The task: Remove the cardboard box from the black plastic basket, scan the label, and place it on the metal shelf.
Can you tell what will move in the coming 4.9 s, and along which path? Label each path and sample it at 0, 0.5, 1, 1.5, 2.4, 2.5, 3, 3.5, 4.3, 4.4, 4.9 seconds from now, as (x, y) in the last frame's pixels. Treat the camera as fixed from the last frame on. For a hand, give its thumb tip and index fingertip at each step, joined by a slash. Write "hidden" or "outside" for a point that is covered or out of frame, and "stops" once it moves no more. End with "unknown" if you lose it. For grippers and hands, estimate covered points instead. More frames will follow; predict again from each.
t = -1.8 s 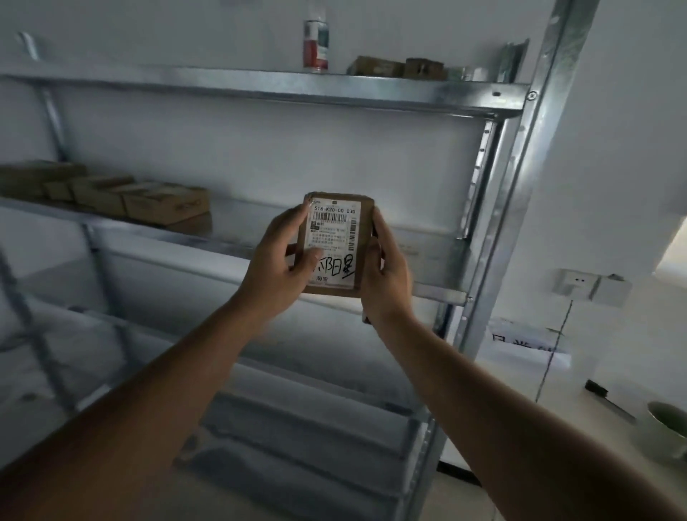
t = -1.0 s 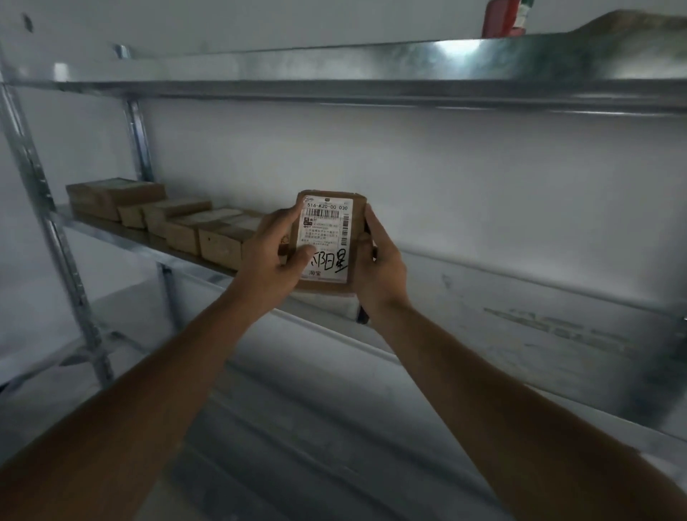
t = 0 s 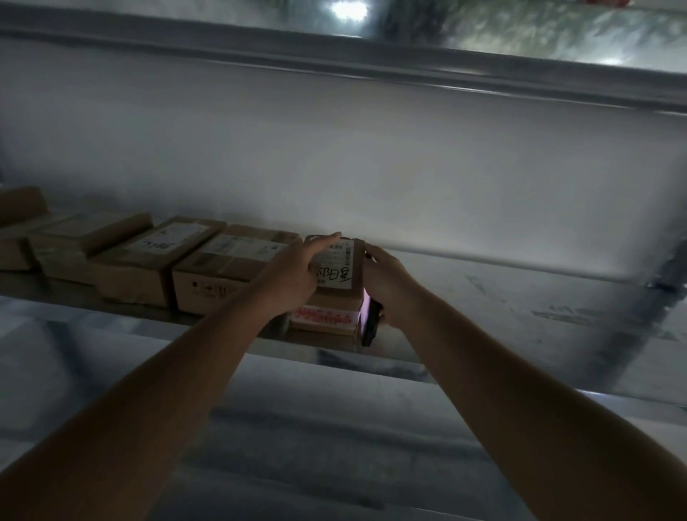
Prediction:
cardboard box with red-printed tape: (333, 285) (334, 290) (319, 286) (319, 286) hidden hidden hidden hidden hidden hidden hidden
black handheld scanner: (370, 303) (389, 292) (431, 271) (662, 452) hidden hidden hidden hidden outside outside outside
left hand: (313, 267)/(339, 227) (317, 267)/(339, 251) (400, 283)/(394, 244) (597, 450)/(598, 372) unknown
right hand: (363, 266)/(343, 254) (387, 258)/(384, 235) (429, 277)/(428, 246) (653, 464)/(657, 403) unknown

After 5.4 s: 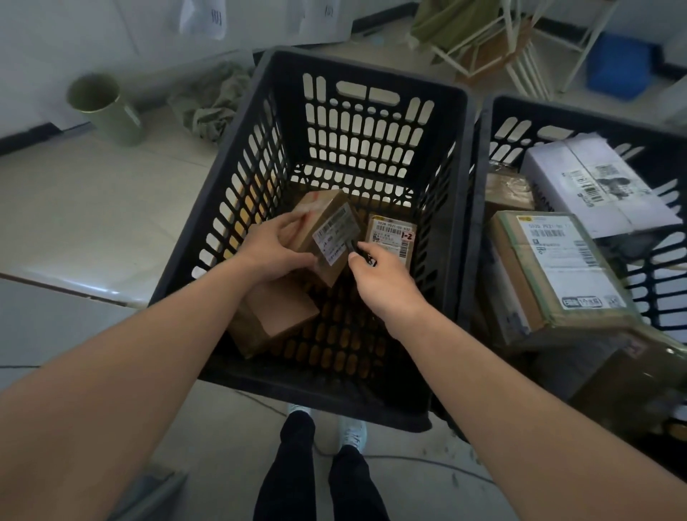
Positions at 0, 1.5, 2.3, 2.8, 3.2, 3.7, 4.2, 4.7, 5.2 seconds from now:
black handheld scanner: (363, 254) (267, 270) (217, 271) (255, 267) (288, 275) (305, 277) (301, 264) outside hidden
cardboard box with taped-over label: (324, 235) (239, 103) (131, 71) (142, 61) (146, 61) (151, 78) (161, 92) outside hidden
left hand: (320, 261)/(301, 211) (178, 145)/(178, 35) (63, 113)/outside (66, 102)/outside (77, 100)/outside (95, 114)/outside (88, 138)/outside outside unknown
right hand: (353, 249)/(359, 236) (228, 303)/(220, 220) (191, 317)/(220, 220) (216, 305)/(244, 205) (257, 314)/(280, 228) (275, 314)/(294, 229) (270, 294)/(290, 212) outside unknown

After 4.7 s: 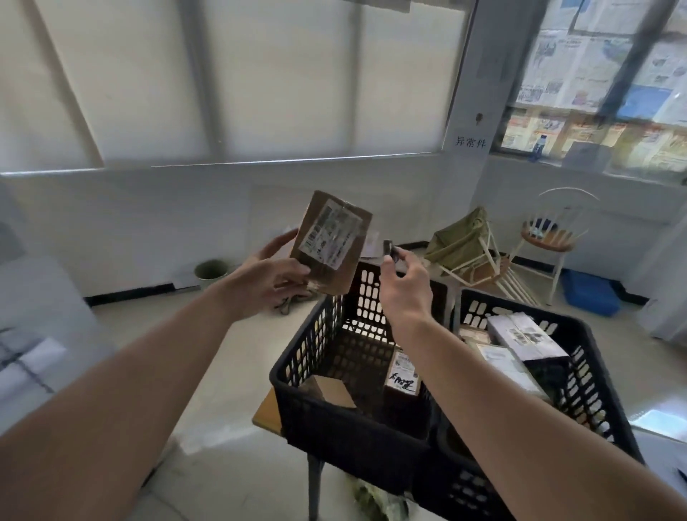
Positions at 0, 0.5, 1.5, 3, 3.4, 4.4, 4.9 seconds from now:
black handheld scanner: (392, 256) (310, 326) hidden hidden hidden hidden hidden
cardboard box with taped-over label: (331, 243) (263, 352) hidden hidden hidden hidden hidden
left hand: (309, 280)/(306, 236) (240, 395)/(198, 325) unknown
right hand: (389, 252)/(394, 245) (290, 305)/(299, 281) unknown

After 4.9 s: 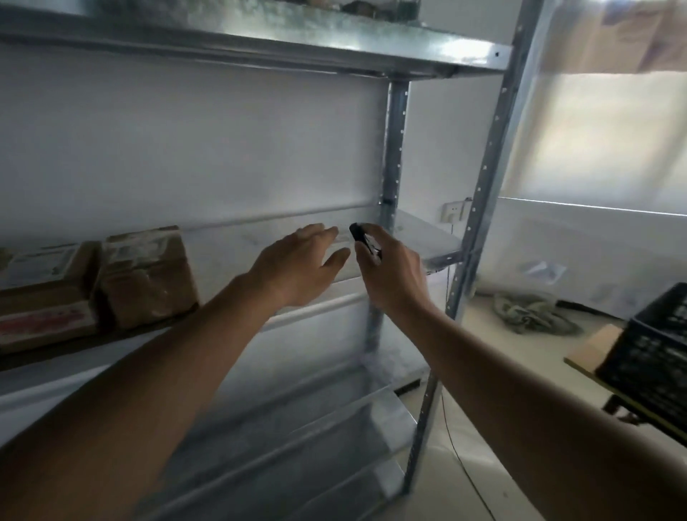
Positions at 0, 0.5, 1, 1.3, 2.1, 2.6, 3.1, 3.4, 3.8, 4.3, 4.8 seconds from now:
black handheld scanner: (365, 242) (607, 293) outside outside outside outside outside outside outside stops
small cardboard box with white label: hidden hidden hidden hidden outside (657, 367) (663, 376) (674, 368) (685, 377) outside (683, 366)
left hand: (347, 246)/(336, 223) (586, 293)/(560, 271) outside/(682, 298) outside outside/(681, 342) (660, 370)/(652, 358) (674, 374)/(662, 367) (662, 375)/(665, 355) (677, 372)/(666, 362) outside/(662, 369) (682, 363)/(676, 354)
right hand: (358, 239)/(359, 220) (601, 293)/(597, 273) outside outside outside outside outside outside outside outside outside

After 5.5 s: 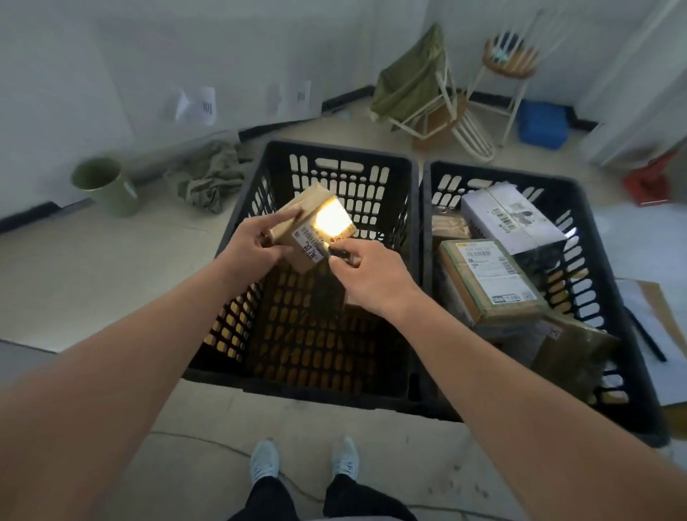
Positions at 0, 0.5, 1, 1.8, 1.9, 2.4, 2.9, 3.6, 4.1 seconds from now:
black handheld scanner: (342, 255) (317, 229) (323, 126) (90, 79) (21, 127) hidden hidden hidden hidden
small cardboard box with white label: (313, 227) (289, 172) (223, 98) outside outside hidden hidden hidden hidden
left hand: (292, 251)/(303, 213) (266, 202)/(282, 152) (204, 166)/(191, 60) outside outside unknown
right hand: (331, 254)/(330, 238) (320, 228)/(317, 205) (306, 118)/(325, 91) (11, 26)/outside outside unknown

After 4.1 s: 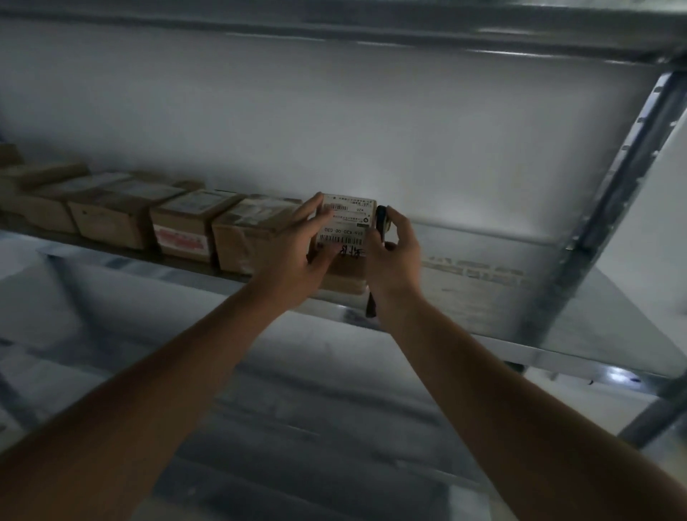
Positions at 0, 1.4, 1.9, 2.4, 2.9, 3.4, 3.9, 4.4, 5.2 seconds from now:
black handheld scanner: (378, 245) (421, 241) outside hidden hidden hidden hidden hidden hidden
small cardboard box with white label: (345, 240) (316, 231) hidden hidden hidden hidden hidden hidden hidden
left hand: (334, 247)/(327, 210) (376, 250)/(379, 226) (632, 422)/(618, 368) unknown
right hand: (372, 228)/(384, 207) (409, 240)/(424, 218) outside unknown

